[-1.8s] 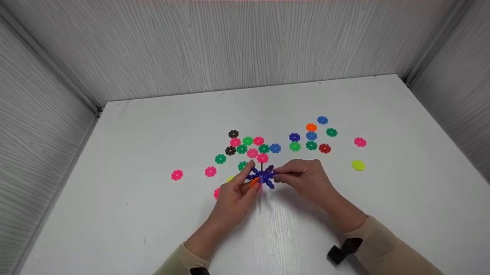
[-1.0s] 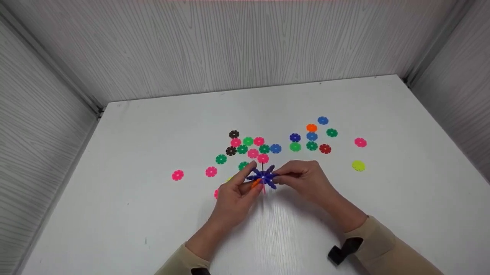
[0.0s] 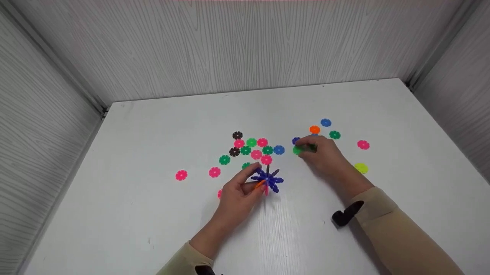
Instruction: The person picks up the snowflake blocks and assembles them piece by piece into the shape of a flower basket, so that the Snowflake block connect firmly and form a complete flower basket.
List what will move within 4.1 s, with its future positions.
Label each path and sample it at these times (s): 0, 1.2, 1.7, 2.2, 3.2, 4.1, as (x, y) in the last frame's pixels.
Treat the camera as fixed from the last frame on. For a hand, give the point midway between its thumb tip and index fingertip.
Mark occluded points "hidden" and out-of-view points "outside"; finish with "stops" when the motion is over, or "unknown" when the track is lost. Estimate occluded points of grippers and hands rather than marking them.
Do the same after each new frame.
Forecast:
blue-centred snowflake block assembly: (267, 180) (269, 182) (271, 185) (273, 190) stops
light green snowflake block: (298, 150) (299, 160) (290, 162) (275, 169) (277, 172) (275, 173)
left hand: (261, 171) (262, 172) (265, 175) (267, 179) (269, 183) (262, 178)
right hand: (294, 146) (292, 155) (286, 158) (274, 166) stops

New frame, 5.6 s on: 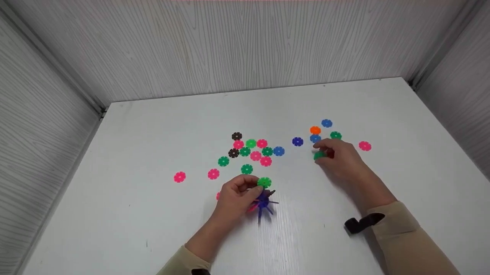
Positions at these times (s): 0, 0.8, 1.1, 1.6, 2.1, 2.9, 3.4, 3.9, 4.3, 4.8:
light green snowflake block: (264, 183) (260, 177) (257, 182) (252, 180) (253, 181) (257, 186) (250, 186) stops
dark green snowflake block: (319, 156) (275, 176) (273, 176) (270, 175) (268, 179) (268, 184) (264, 180) (261, 178) stops
yellow snowflake block: (364, 169) (364, 169) (364, 169) (364, 169) (364, 169) (364, 169) (364, 169) (364, 169) (364, 167) (321, 163)
right hand: (312, 150) (269, 170) (268, 171) (267, 170) (265, 173) (264, 177) (294, 153) (351, 155) (355, 164) (317, 159)

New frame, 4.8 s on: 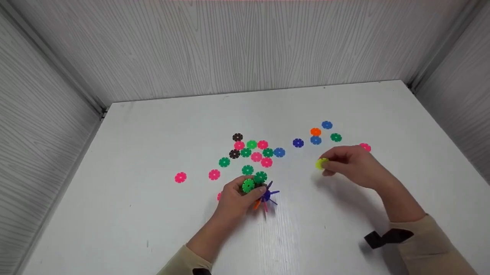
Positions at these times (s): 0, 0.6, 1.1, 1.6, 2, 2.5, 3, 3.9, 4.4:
dark green snowflake block: (260, 177) (258, 177) (255, 177) (254, 179) (254, 180) (255, 180) (252, 178) stops
yellow snowflake block: (322, 163) (274, 175) (273, 175) (271, 174) (268, 177) (268, 177) stops
right hand: (317, 160) (269, 173) (268, 171) (267, 170) (266, 173) (267, 171) (268, 151) (261, 163) (266, 166)

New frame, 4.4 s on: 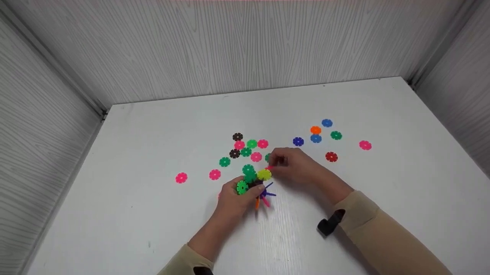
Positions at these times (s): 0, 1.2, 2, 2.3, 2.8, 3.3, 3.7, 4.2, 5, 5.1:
blue-centred snowflake block assembly: (260, 192) (257, 187) (272, 197) (272, 199) (270, 199) (270, 198) (269, 198) (269, 197) (264, 196) (264, 197)
light green snowflake block: (242, 187) (239, 191) (263, 213) (263, 216) (262, 216) (261, 215) stops
yellow snowflake block: (264, 175) (257, 176) (263, 187) (260, 189) (259, 188) (258, 187) (258, 187) (257, 187) (250, 191) (250, 191)
pink snowflake block: (269, 168) (270, 176) (273, 179) (271, 182) (269, 181) (269, 180) (269, 181) (268, 180) (260, 181) (259, 182)
dark green snowflake block: (269, 158) (271, 158) (271, 158) (271, 158) (271, 158) (271, 162) (271, 163) (275, 164) (276, 176) (275, 177)
left hand: (255, 178) (256, 176) (265, 180) stops
right hand: (266, 166) (266, 174) (268, 173) (266, 173) (270, 152) (267, 156) (267, 157) (272, 160) (270, 173) (269, 173)

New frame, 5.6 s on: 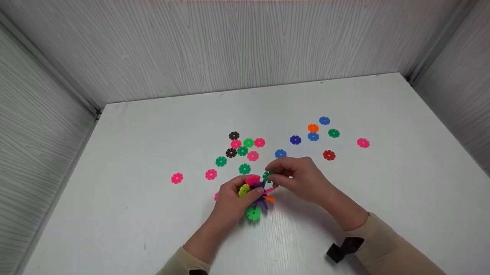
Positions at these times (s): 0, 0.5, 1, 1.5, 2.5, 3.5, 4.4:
light green snowflake block: (253, 214) (253, 216) (254, 211) (258, 212) (257, 211) (258, 209) (274, 210)
yellow snowflake block: (244, 191) (245, 191) (245, 186) (247, 187) (244, 189) (241, 191) (252, 207)
pink snowflake block: (253, 180) (253, 180) (254, 177) (255, 176) (251, 177) (245, 179) (248, 188)
dark green snowflake block: (268, 176) (264, 179) (266, 176) (268, 175) (265, 174) (258, 173) (255, 178)
light blue snowflake block: (281, 154) (281, 154) (281, 154) (281, 154) (281, 157) (271, 175) (268, 177)
right hand: (263, 173) (263, 173) (264, 169) (266, 167) (275, 152) (267, 173) (269, 166)

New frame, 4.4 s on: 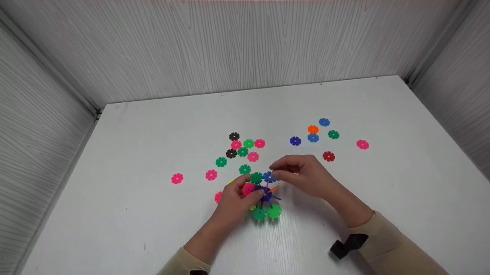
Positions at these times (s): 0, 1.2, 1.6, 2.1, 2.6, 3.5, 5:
dark green snowflake block: (256, 178) (253, 176) (249, 177) (245, 180) (245, 182) stops
light blue snowflake block: (269, 177) (266, 175) (261, 173) (257, 173) (259, 176) (256, 178) (254, 177)
dark blue snowflake block: (296, 141) (294, 161) (279, 174) (273, 175) (271, 178) stops
pink snowflake block: (260, 144) (260, 144) (260, 144) (260, 144) (260, 144) (260, 144) (275, 158)
right hand: (269, 167) (288, 156) (274, 168) (269, 170) (264, 174) (265, 170) (267, 160)

